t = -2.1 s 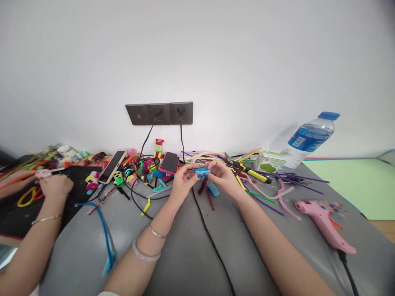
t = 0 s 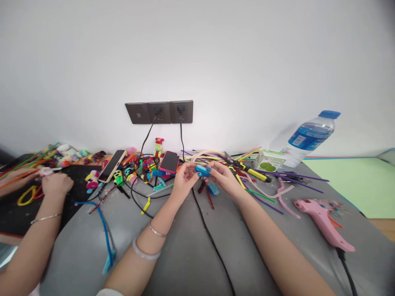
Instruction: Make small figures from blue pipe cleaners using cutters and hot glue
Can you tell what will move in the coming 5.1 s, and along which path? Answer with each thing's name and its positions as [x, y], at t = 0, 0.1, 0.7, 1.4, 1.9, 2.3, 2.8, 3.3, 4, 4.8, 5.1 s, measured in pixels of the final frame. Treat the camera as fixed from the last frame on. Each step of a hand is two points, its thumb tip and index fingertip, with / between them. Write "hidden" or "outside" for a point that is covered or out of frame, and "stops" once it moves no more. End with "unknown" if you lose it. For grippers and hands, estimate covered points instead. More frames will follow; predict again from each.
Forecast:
folded blue pipe cleaner figure: [202, 170] [201, 171] [200, 172] [194, 169] [196, 171] [199, 172] [198, 171] [199, 174] stops
short blue pipe cleaner piece: hidden hidden hidden [204, 172] [209, 169] [208, 167] [209, 166] [211, 167] [210, 168] [208, 168] [206, 170]
left hand: [202, 173]/[196, 168] [200, 172]/[196, 167] [201, 174]/[197, 167] [194, 166]/[193, 163] [197, 167]/[198, 170] [199, 170]/[198, 167] [200, 171]/[196, 166] [201, 178]/[202, 169] stops
right hand: [207, 169]/[208, 171] [205, 171]/[207, 173] [203, 175]/[205, 172] [212, 173]/[207, 173] [214, 165]/[212, 164] [212, 164]/[212, 165] [213, 162]/[213, 164] [216, 161]/[220, 160] [216, 161]/[219, 160] [210, 164]/[214, 164] [208, 167]/[211, 166]

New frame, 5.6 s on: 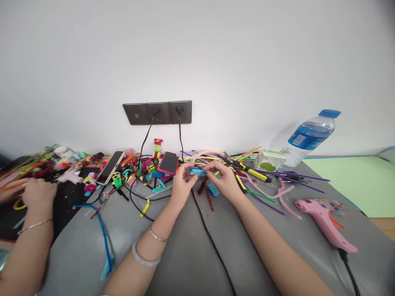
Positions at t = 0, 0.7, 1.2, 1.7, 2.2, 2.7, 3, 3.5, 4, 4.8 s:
folded blue pipe cleaner figure: [196, 172] [195, 172] [197, 172] [198, 173] [197, 174] [200, 175] [202, 177] [200, 174] [197, 170] [203, 173]
short blue pipe cleaner piece: hidden hidden hidden hidden hidden hidden hidden [204, 176] [206, 190] [207, 191]
right hand: [207, 171]/[204, 170] [205, 172]/[197, 172] [208, 173]/[196, 172] [204, 176]/[199, 171] [203, 177]/[199, 173] [208, 170]/[204, 167] [205, 172]/[202, 170] [207, 171]/[208, 172] [204, 181]/[203, 184] [315, 205]/[328, 210]

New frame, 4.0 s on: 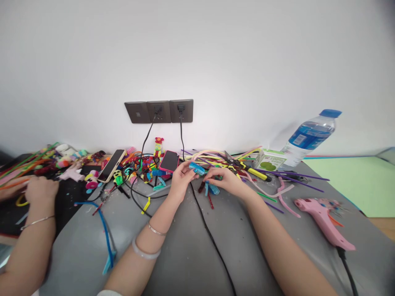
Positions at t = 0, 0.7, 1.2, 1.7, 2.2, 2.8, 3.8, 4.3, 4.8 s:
folded blue pipe cleaner figure: [197, 169] [203, 172] [201, 172] [207, 176] [202, 171] [202, 171] [200, 169] stops
pink hot glue gun: [319, 216] [319, 216] [350, 225] [294, 203] [239, 181] [231, 185] [232, 185] [234, 184] [235, 182]
left hand: [197, 169]/[194, 162] [203, 174]/[198, 169] [201, 173]/[196, 167] [208, 181]/[201, 174] [202, 177]/[197, 170] [202, 178]/[198, 171] [200, 176]/[196, 170] [199, 175]/[194, 168] [197, 174]/[193, 168]
right hand: [205, 180]/[204, 182] [314, 204]/[327, 209] [338, 229]/[342, 229] unknown

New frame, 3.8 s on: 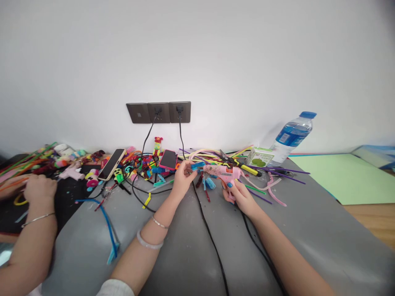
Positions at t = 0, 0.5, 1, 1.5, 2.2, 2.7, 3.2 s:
right hand: [228, 182]/[226, 191] [228, 181]/[227, 191] [228, 180]/[230, 194] [230, 178]/[227, 186] [230, 182]/[232, 198] [228, 183]/[229, 198] [228, 182]/[228, 197]

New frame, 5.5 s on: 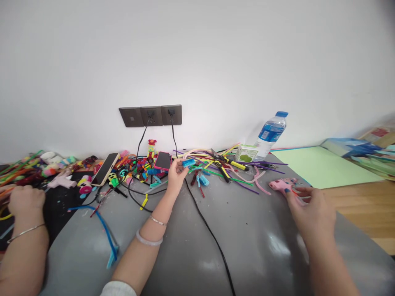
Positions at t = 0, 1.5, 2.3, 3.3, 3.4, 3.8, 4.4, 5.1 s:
short blue pipe cleaner piece: [198, 181] [207, 156] [198, 161] [196, 162] [196, 162] hidden hidden hidden

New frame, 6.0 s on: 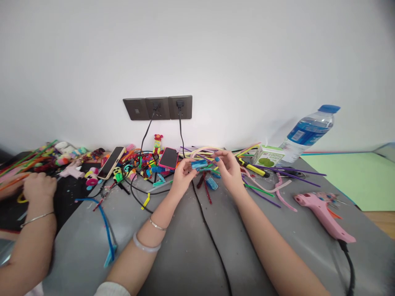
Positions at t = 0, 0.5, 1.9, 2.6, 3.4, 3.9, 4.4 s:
right hand: [216, 157]/[215, 155] [202, 167]/[201, 165] [203, 167]/[204, 167] stops

